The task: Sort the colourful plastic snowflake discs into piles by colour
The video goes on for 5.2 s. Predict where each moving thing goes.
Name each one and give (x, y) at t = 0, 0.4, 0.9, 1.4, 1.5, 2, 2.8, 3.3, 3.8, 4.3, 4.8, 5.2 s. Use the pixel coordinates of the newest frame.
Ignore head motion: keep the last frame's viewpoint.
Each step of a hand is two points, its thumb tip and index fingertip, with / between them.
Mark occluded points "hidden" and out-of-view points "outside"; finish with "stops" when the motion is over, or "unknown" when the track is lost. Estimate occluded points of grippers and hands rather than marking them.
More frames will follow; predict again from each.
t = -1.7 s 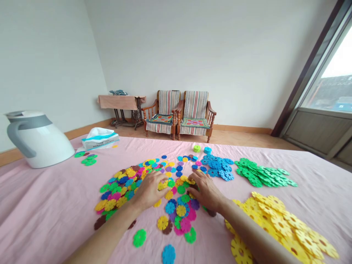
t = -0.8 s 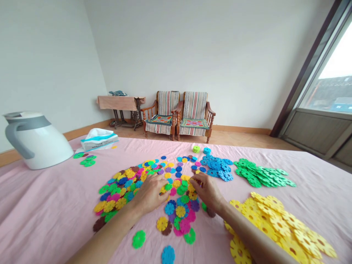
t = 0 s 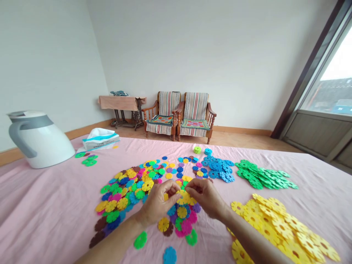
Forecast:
yellow snowflake disc: (182, 194) (187, 199) (257, 197) hidden hidden hidden hidden hidden hidden hidden hidden hidden
yellow snowflake disc: hidden hidden (150, 183) (150, 183) (150, 183) (162, 182) (186, 207) (192, 211) hidden hidden hidden hidden
blue snowflake disc: hidden hidden hidden hidden hidden hidden hidden hidden hidden hidden (158, 179) (191, 211)
left hand: (181, 193)/(180, 195) (186, 200)/(185, 201) (153, 187)/(152, 182) (148, 185)/(147, 188) (148, 185)/(147, 189) (161, 183)/(161, 188) (187, 204)/(188, 210) (193, 212)/(196, 206) (158, 183)/(157, 181) (156, 187)/(153, 189) (159, 182)/(159, 185) (191, 213)/(190, 216)
right hand: (188, 189)/(187, 194) (191, 201)/(191, 204) (243, 199)/(255, 206) (242, 191)/(246, 199) (240, 191)/(244, 197) (224, 187)/(225, 193) (240, 188)/(246, 198) (198, 210)/(198, 215) (241, 186)/(243, 193) (235, 185)/(236, 190) (221, 190)/(220, 196) (196, 219)/(196, 226)

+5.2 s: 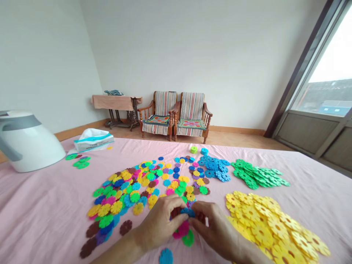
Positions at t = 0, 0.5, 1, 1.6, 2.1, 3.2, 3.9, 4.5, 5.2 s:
pile of mixed-colour snowflake discs: (150, 192) (150, 192) (150, 193) (152, 192) (150, 193) (145, 193) (143, 195) (142, 194) (136, 191)
left hand: (187, 215)/(187, 217) (185, 210)/(187, 216) outside/(202, 248) (179, 200)/(182, 202) (221, 201)/(221, 192) (149, 172)/(145, 162) (163, 213)/(167, 187) (171, 184)/(173, 171) (206, 180)/(199, 158)
right hand: (192, 220)/(193, 228) (215, 177)/(212, 177) (212, 199)/(210, 204) (211, 188)/(208, 190) (221, 184)/(218, 184) (215, 188)/(212, 188) (214, 191)/(211, 191) stops

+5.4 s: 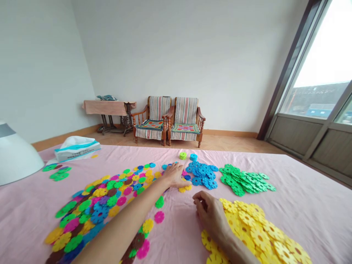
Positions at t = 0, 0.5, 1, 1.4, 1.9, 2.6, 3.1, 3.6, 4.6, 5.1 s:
pile of mixed-colour snowflake discs: (115, 205) (116, 206) (116, 206) (115, 207) (115, 204) (122, 212) (123, 215) (124, 213) (128, 211) (131, 208)
left hand: (189, 184)/(184, 172) (188, 184)/(190, 179) (185, 185)/(186, 182) (173, 174)/(173, 177) (178, 174)/(178, 171) (128, 173)/(129, 172) (126, 180)/(130, 176) unknown

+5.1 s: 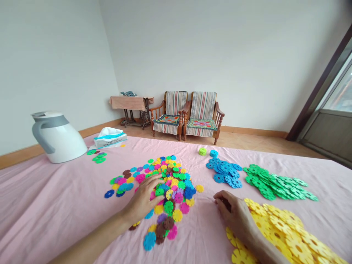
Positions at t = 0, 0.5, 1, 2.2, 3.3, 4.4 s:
left hand: (162, 194)/(166, 184) (162, 181)/(164, 180) (186, 175)/(187, 177) (175, 200)/(182, 185) (165, 209)/(166, 184) (168, 190)/(168, 174)

